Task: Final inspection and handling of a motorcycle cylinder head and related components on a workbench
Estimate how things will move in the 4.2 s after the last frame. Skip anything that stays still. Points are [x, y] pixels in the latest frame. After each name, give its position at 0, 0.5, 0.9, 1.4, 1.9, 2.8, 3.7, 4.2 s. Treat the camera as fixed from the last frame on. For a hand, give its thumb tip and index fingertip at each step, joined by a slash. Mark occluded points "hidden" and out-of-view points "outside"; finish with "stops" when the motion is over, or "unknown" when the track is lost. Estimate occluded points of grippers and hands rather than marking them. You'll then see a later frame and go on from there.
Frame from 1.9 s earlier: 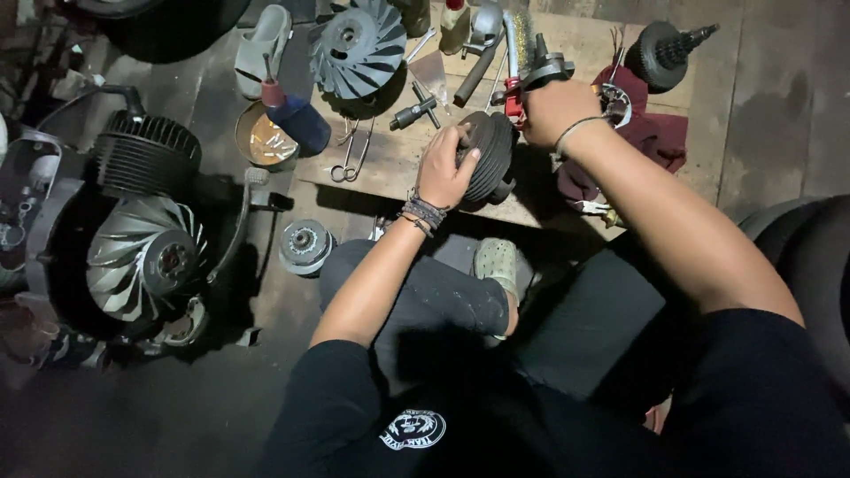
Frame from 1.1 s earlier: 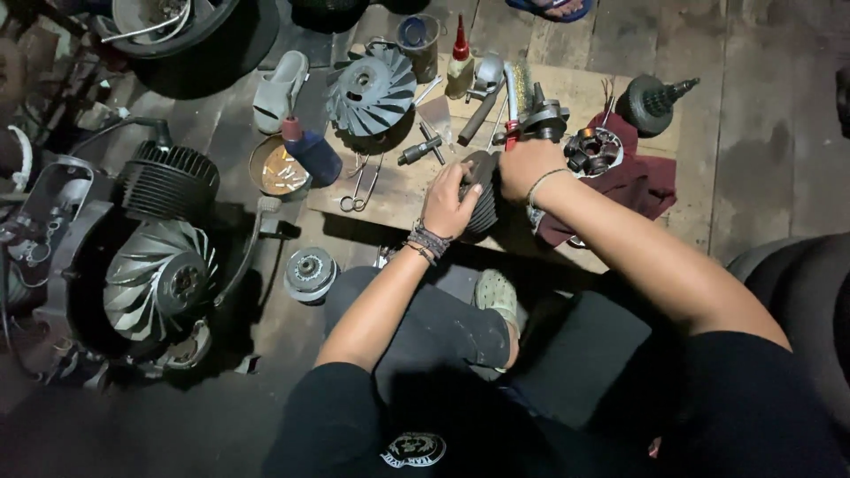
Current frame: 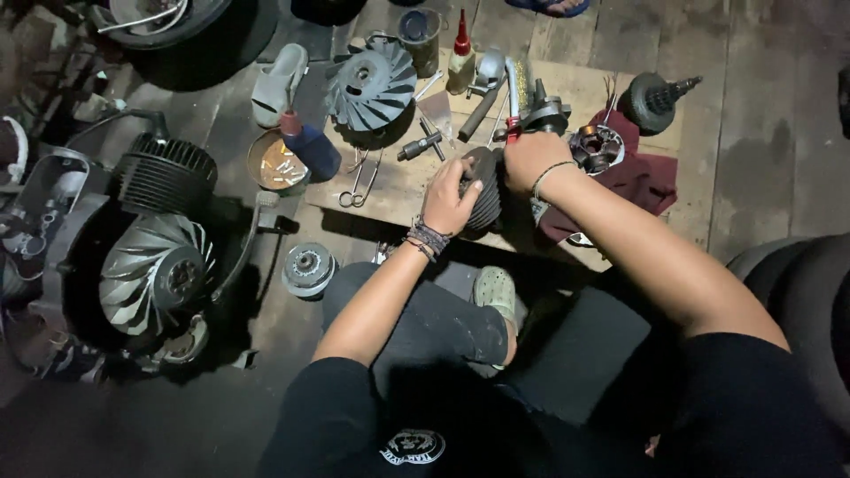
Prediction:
dark finned engine cylinder: [483, 189] [488, 191] [483, 187] [484, 188] [488, 187] [488, 185] [484, 199] [483, 207]
thin metal scraping blade: [506, 132] [504, 133] [495, 138] [500, 131] [511, 152] hidden [529, 210] [529, 210]
maroon cloth rag: [636, 179] [636, 179] [636, 179] [636, 179] [636, 179] [636, 179] [636, 179] [572, 210]
left hand: [480, 181]/[469, 179] [481, 181]/[469, 177] [479, 182]/[468, 176] [479, 180]/[468, 175] [480, 180]/[469, 174] [481, 180]/[469, 173] [498, 180]/[488, 155] [508, 186]/[500, 161]
right hand: [513, 173]/[526, 163] [530, 147]/[538, 147] [517, 156]/[524, 141] [528, 155]/[530, 146] [535, 175]/[547, 167] [577, 141]/[579, 138] [602, 160]/[599, 140] [604, 181]/[614, 161]

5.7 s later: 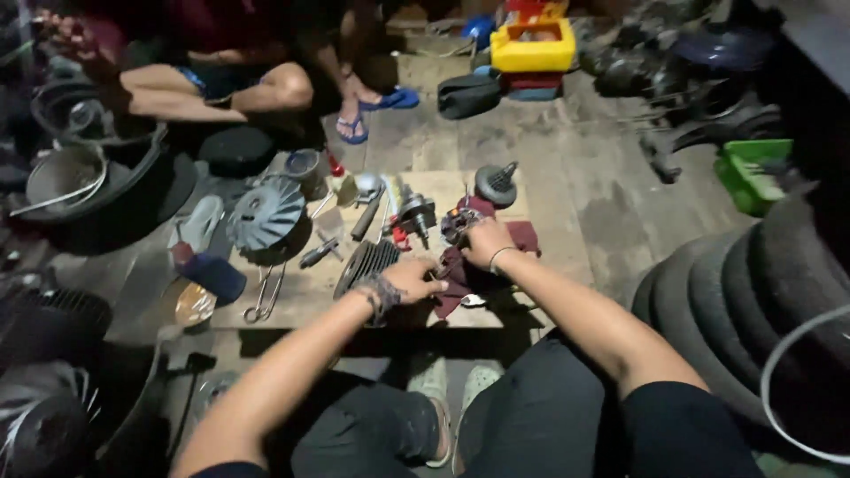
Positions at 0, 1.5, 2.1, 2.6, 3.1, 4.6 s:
thin metal scraping blade: hidden hidden hidden [442, 206] [437, 206] [492, 244]
maroon cloth rag: [475, 263] [478, 253] [482, 266] [488, 270] [471, 265] [497, 241]
left hand: [447, 283]/[437, 276] [466, 268]/[462, 265] [448, 254]/[450, 243] [430, 213]/[427, 210] [423, 217]/[433, 204] [482, 259]/[485, 260]
right hand: [463, 251]/[472, 240] [510, 237]/[508, 229] [522, 240]/[523, 233] [536, 259]/[555, 253] [508, 226]/[506, 228] [503, 228]/[507, 233]

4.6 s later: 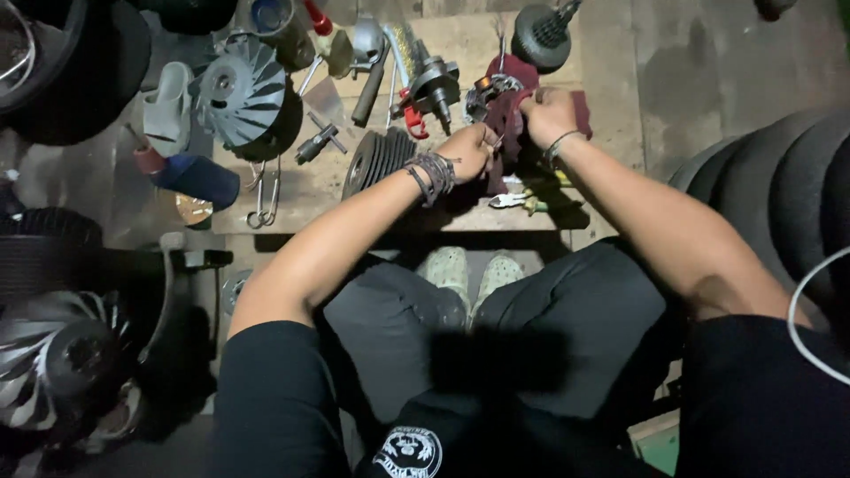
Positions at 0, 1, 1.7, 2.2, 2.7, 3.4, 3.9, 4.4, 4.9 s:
dark finned engine cylinder: [380, 162] [380, 162] [393, 185] [406, 183] [407, 180] [396, 178] stops
thin metal scraping blade: [505, 127] [478, 120] [493, 119] [474, 142] [459, 144] [438, 148] [436, 151] [435, 154] [433, 158]
left hand: [491, 147]/[495, 147] [455, 146]/[460, 138] [415, 129]/[399, 113] [411, 183]/[389, 121] [408, 201]/[387, 135] [404, 182]/[387, 130] [401, 181]/[388, 131] [399, 189]/[386, 133] [394, 181]/[378, 130]
right hand: [519, 103]/[523, 109] [510, 112]/[511, 101] [500, 113]/[503, 107] [485, 144]/[482, 139] [477, 142]/[487, 128] [458, 146]/[470, 133] [454, 157]/[469, 142] [453, 143]/[470, 129] [455, 145]/[469, 136]

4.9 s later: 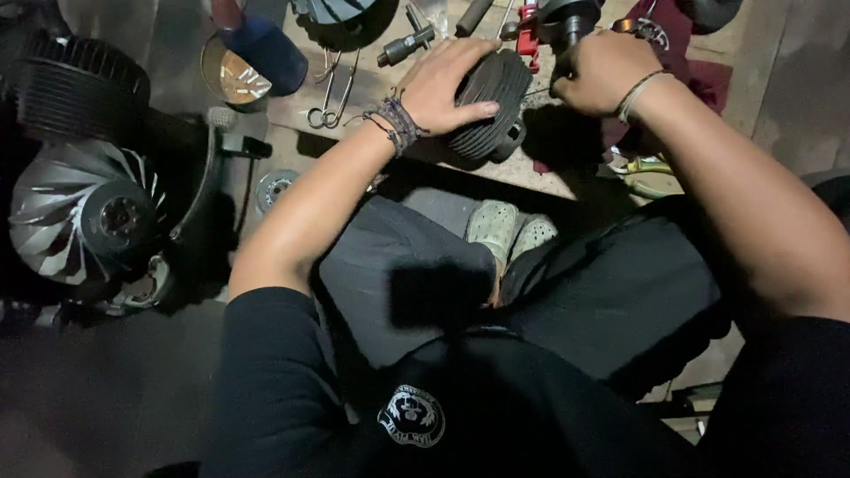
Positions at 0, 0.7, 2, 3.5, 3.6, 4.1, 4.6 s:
thin metal scraping blade: [535, 93] hidden [533, 81] hidden [528, 28] [536, 79] [549, 67]
left hand: [494, 107]/[494, 43] [502, 123]/[500, 48] [503, 70]/[495, 58] stops
right hand: [568, 83]/[584, 77] [588, 87]/[619, 69] [554, 90]/[560, 99] [547, 79]/[566, 72] [570, 58]/[587, 61] [552, 88]/[573, 78] [575, 67]/[606, 58]

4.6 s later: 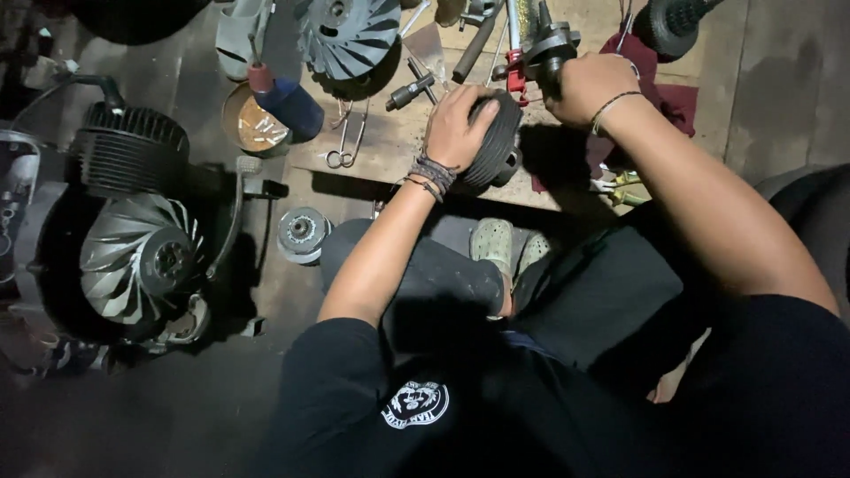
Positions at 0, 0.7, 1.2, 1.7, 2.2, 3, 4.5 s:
thin metal scraping blade: [534, 101] [515, 68] [520, 107] [519, 128] [514, 106] [505, 73] [516, 115]
right hand: [558, 100]/[585, 91] [568, 73]/[578, 74] [531, 131]/[553, 117] [535, 129]/[552, 119] [527, 138]/[539, 124] [537, 89]/[548, 89] [526, 112]/[552, 111]

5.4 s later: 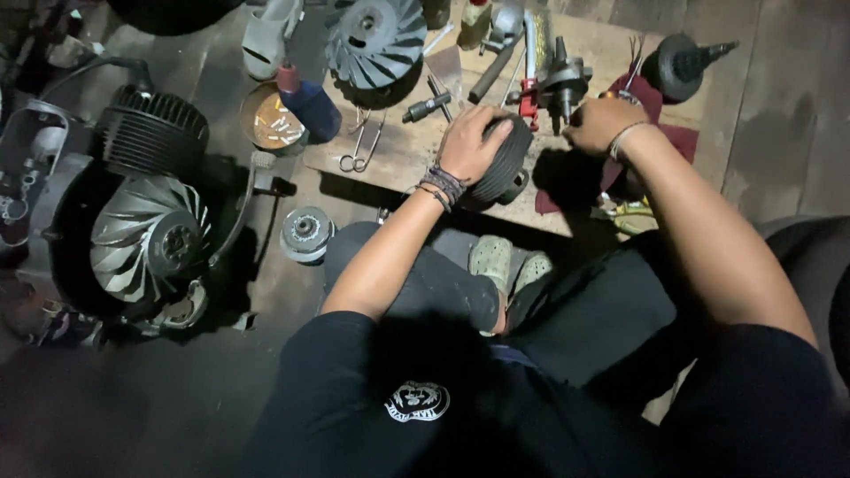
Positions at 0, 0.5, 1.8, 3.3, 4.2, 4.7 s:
thin metal scraping blade: [549, 135] [538, 140] [540, 123] [527, 157] [527, 156] [531, 91]
right hand: [569, 133]/[590, 132] [553, 142]/[569, 142] [555, 131]/[563, 133] [535, 167]/[546, 162] [537, 155]/[547, 154] [573, 109]/[579, 109]

